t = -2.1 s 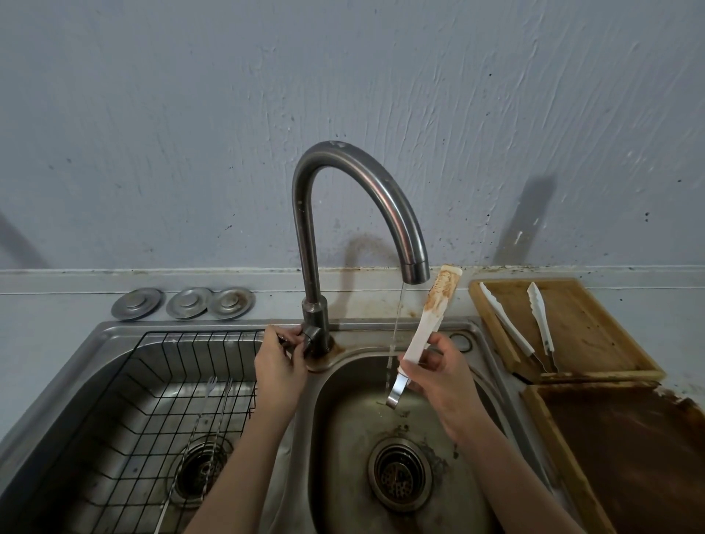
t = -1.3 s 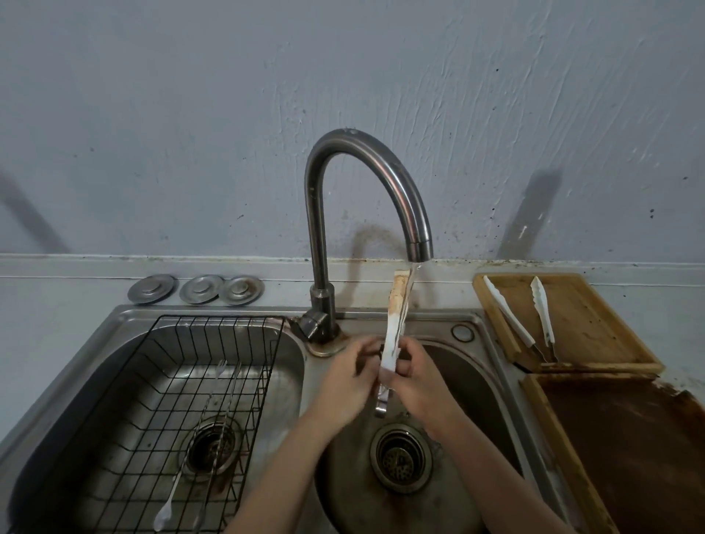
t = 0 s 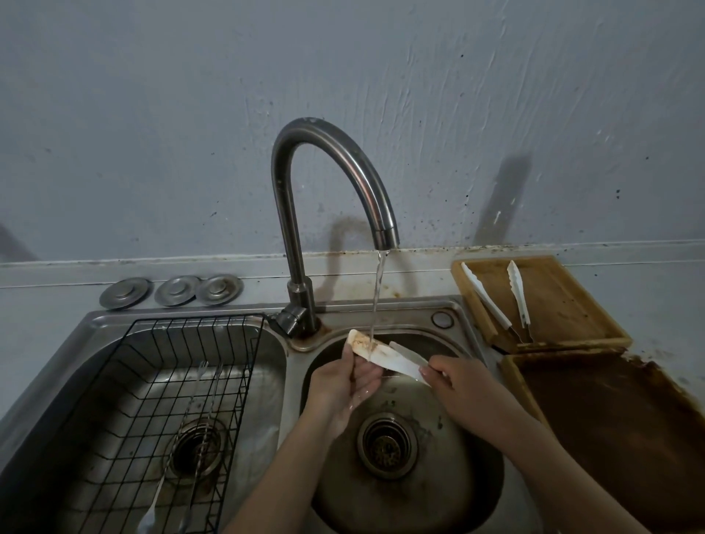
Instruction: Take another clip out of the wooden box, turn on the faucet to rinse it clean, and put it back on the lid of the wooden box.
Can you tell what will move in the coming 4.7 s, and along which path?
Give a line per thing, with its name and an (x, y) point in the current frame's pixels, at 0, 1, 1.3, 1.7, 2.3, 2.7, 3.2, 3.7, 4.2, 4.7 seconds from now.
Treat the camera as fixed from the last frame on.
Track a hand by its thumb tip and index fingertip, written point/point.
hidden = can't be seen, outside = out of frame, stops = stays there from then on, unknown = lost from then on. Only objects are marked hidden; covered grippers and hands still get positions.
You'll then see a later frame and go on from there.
white-tipped metal tongs: (405, 363) (402, 373) (403, 373) (408, 366) (403, 362) (416, 375) (426, 380) (426, 362) (420, 363) (413, 378)
left hand: (354, 346)/(373, 356) (384, 369)/(358, 363) (334, 341)/(356, 359) (378, 347)/(353, 337) (374, 342)/(331, 317) (380, 353)/(365, 336) (387, 379)/(380, 367) (377, 367)/(370, 349) (383, 345)/(380, 326) (372, 328)/(367, 348)
right hand: (418, 366)/(428, 390) (412, 375)/(419, 392) (408, 373)/(413, 387) (408, 371)/(417, 387) (405, 370)/(396, 358) (416, 384)/(434, 369) (436, 392)/(447, 370) (425, 370)/(444, 368) (411, 377)/(440, 381) (398, 406)/(425, 408)

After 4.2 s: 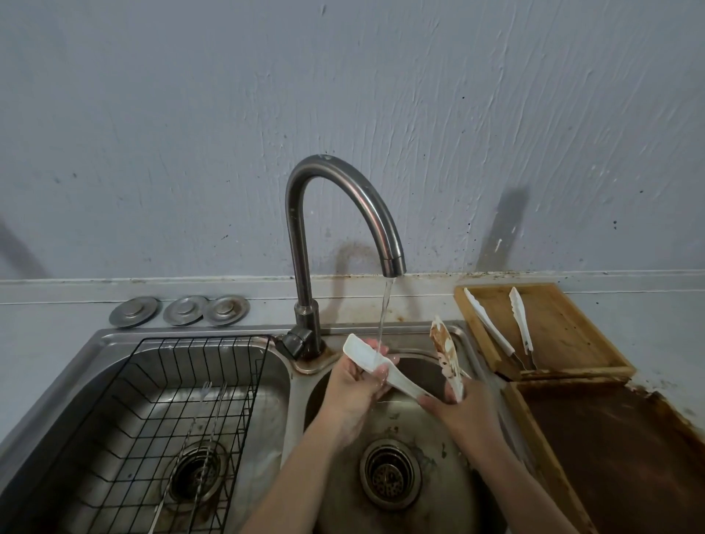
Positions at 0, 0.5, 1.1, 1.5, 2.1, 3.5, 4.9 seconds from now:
white-tipped metal tongs: (424, 388) (417, 403) (416, 390) (422, 397) (428, 359) (389, 393) (408, 402)
left hand: (387, 369)/(384, 350) (377, 352)/(372, 371) (356, 333)/(368, 354) (352, 336)/(362, 329) (339, 343)/(338, 334) (358, 370)/(370, 374) (368, 364)/(370, 369)
right hand: (416, 402)/(444, 406) (402, 432)/(429, 434) (398, 401)/(431, 387) (416, 412)/(442, 401) (429, 365)/(412, 356) (394, 380)/(399, 407) (422, 392)/(433, 420)

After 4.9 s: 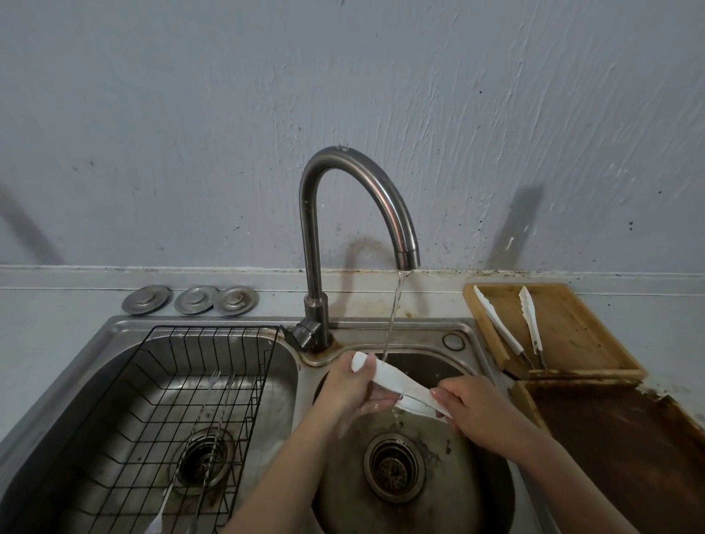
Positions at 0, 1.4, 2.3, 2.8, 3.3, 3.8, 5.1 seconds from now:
white-tipped metal tongs: (416, 396) (416, 398) (411, 397) (415, 403) (406, 379) (380, 361) (396, 375)
left hand: (376, 357)/(378, 363) (366, 330)/(389, 319) (358, 320)/(369, 332) (387, 342)/(389, 353) (348, 348)/(365, 359) (374, 393)/(390, 393) (297, 339)/(291, 333)
right hand: (430, 386)/(440, 415) (409, 419)/(420, 399) (411, 369)/(413, 427) (411, 370)/(415, 426) (425, 357)/(409, 362) (376, 334)/(379, 318) (403, 366)/(386, 398)

